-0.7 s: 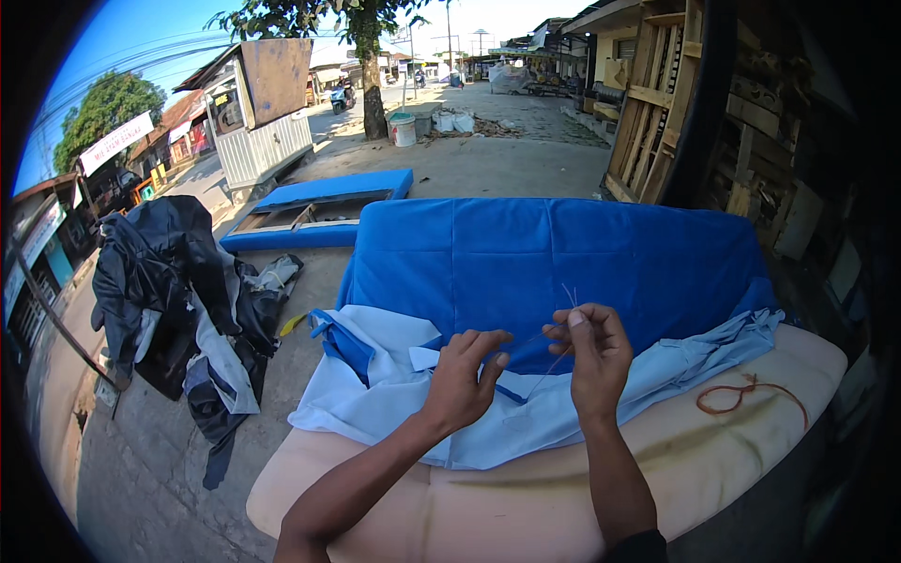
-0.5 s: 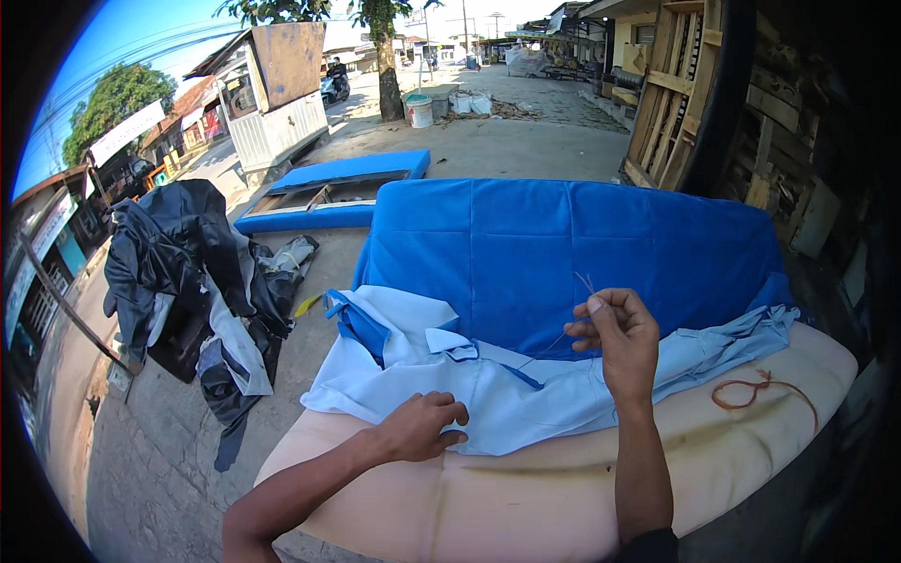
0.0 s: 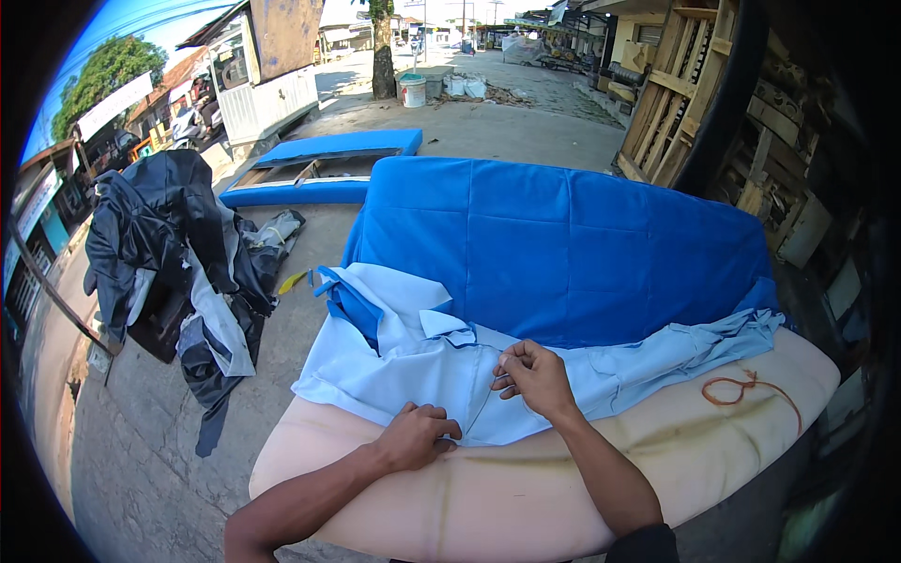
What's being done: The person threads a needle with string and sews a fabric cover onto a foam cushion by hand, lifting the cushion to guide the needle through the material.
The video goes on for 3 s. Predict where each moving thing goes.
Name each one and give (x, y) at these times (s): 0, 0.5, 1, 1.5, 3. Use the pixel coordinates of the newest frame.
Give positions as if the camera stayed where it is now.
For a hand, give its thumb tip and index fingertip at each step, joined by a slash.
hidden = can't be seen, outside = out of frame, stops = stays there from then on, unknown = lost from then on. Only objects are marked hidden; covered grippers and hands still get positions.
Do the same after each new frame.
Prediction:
needle with thin string: (498, 377) (479, 391) (469, 401) (470, 398) (488, 388)
left hand: (449, 448)/(453, 441) (455, 439)/(460, 434) (453, 412)/(450, 406) (464, 427)/(452, 428) (467, 429)/(458, 425)
right hand: (504, 358)/(501, 362) (487, 366)/(487, 372) (475, 380)/(474, 388) (478, 374)/(477, 381) (510, 349)/(508, 356)

